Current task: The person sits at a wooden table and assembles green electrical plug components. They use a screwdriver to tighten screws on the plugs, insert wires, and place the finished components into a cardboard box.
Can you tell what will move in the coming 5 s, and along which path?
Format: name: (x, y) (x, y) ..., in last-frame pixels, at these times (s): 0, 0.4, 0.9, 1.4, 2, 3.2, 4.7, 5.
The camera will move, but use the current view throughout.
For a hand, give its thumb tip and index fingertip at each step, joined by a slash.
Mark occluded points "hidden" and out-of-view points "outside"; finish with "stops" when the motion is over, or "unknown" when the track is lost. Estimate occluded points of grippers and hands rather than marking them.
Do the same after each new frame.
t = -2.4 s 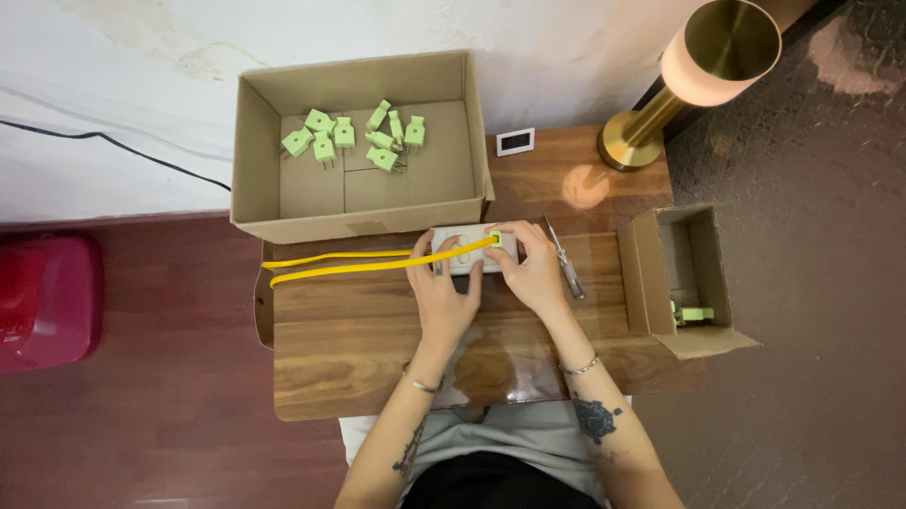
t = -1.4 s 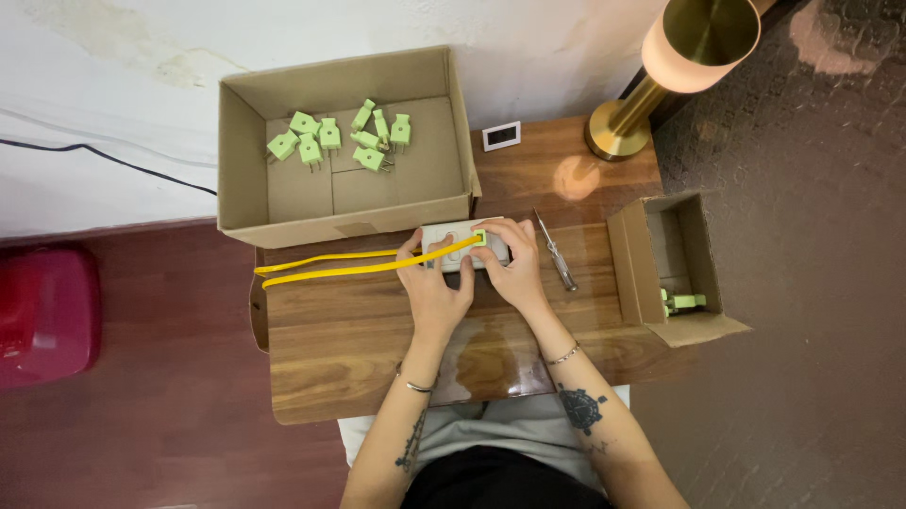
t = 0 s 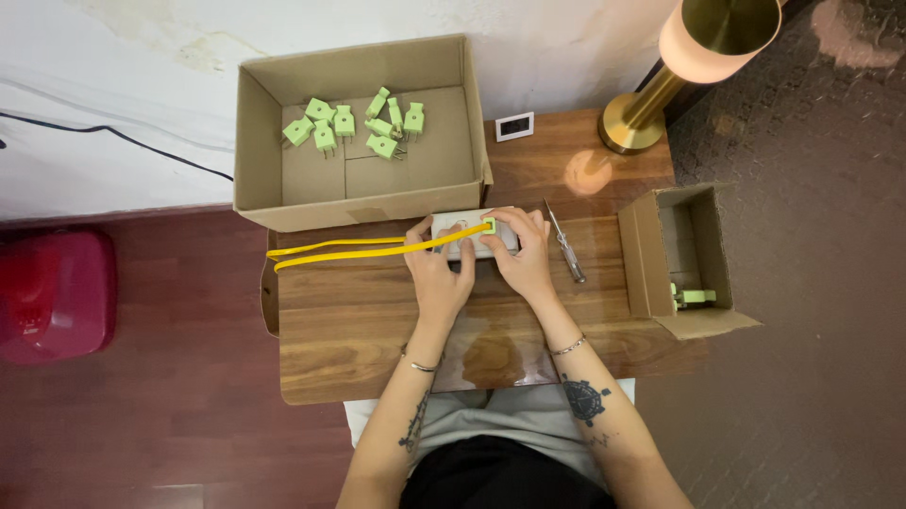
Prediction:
left hand: (468, 241)/(460, 228) (457, 237)/(438, 212) (459, 239)/(439, 212) (459, 239)/(442, 213) (454, 238)/(446, 215) (481, 250)/(463, 222) stops

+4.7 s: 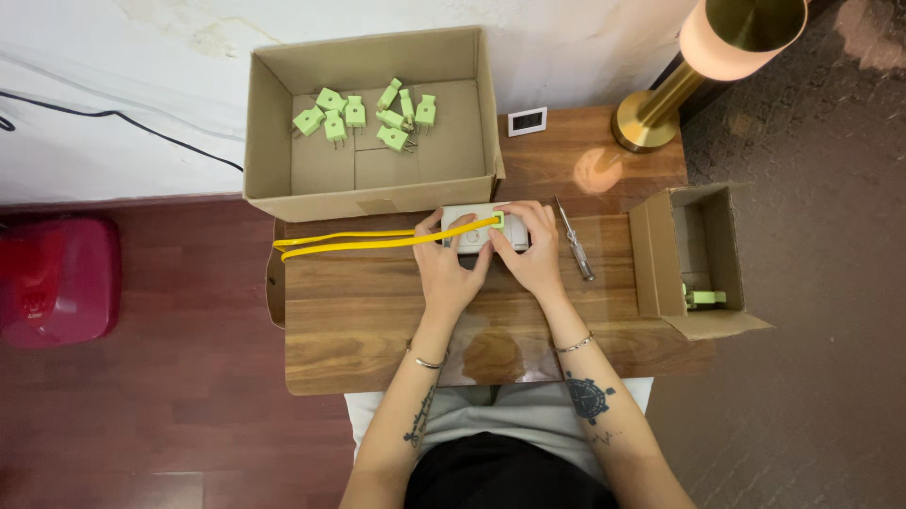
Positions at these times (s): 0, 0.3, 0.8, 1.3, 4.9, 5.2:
right hand: (488, 230)/(495, 210) (489, 228)/(495, 209) (489, 229)/(495, 208) (491, 229)/(496, 208) (525, 276)/(524, 262) (500, 232)/(507, 204)

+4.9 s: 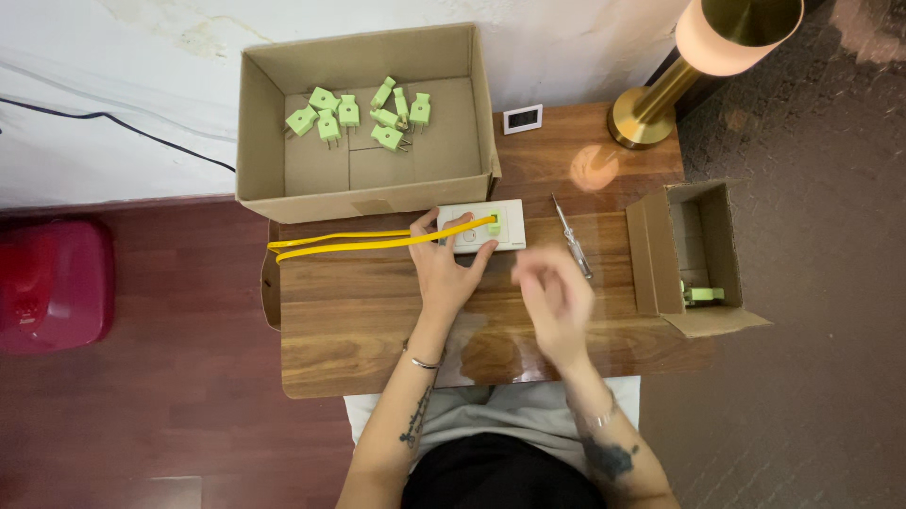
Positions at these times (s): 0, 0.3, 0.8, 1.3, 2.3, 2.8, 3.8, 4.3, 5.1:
right hand: (520, 279)/(519, 264) (495, 233)/(502, 205) stops

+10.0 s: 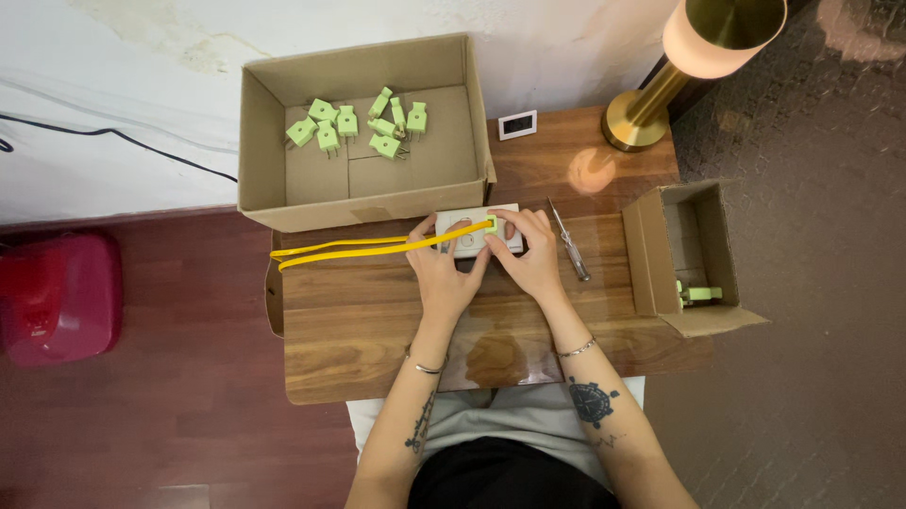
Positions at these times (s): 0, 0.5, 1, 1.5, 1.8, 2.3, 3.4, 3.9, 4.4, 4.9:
left hand: (487, 246)/(467, 222) (488, 248)/(468, 224) (488, 248)/(468, 225) (487, 247)/(471, 227) (488, 248)/(471, 224) (470, 236)/(452, 215) (466, 236)/(452, 217) (476, 238)/(453, 217) (477, 237)/(454, 216) (494, 251)/(465, 216)

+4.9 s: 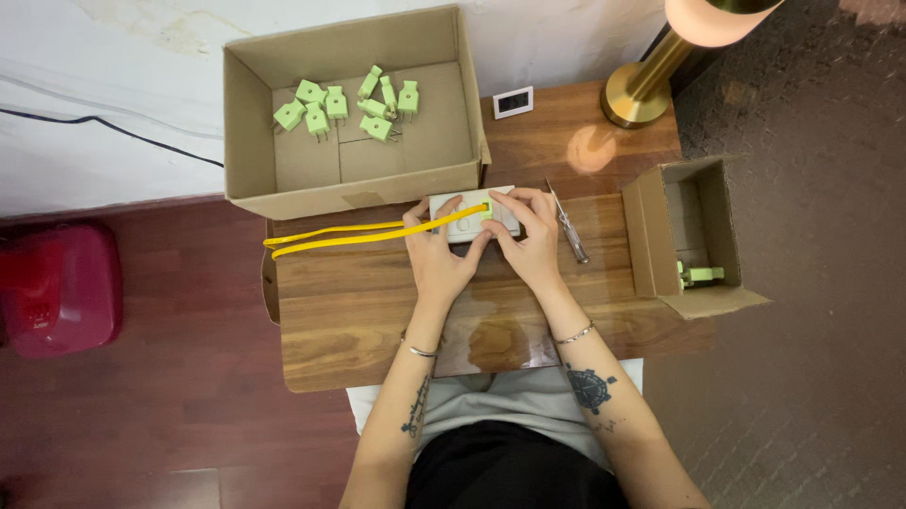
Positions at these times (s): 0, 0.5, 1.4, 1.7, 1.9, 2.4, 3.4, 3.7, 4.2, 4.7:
green plug with yellow cord: (486, 209) (485, 209) (486, 208) (488, 208) (504, 205) (520, 233) (519, 267) stops
clear-handled tester screwdriver: (569, 229) (569, 229) (569, 229) (569, 229) (569, 229) (569, 229) (569, 229) (564, 230) (558, 246) (529, 245)
left hand: (490, 234)/(459, 199) (489, 233)/(461, 196) (492, 234)/(461, 196) (491, 234)/(461, 197) (491, 235)/(460, 196) (495, 250)/(471, 224) (519, 278)/(513, 260) stops
right hand: (482, 220)/(492, 193) (477, 220)/(478, 194) (481, 216)/(481, 199) (482, 216)/(481, 198) (496, 210)/(494, 194) (511, 242)/(517, 217) (554, 253)/(555, 239) (565, 243)/(583, 237) (564, 243)/(573, 238) (534, 242)/(548, 237)

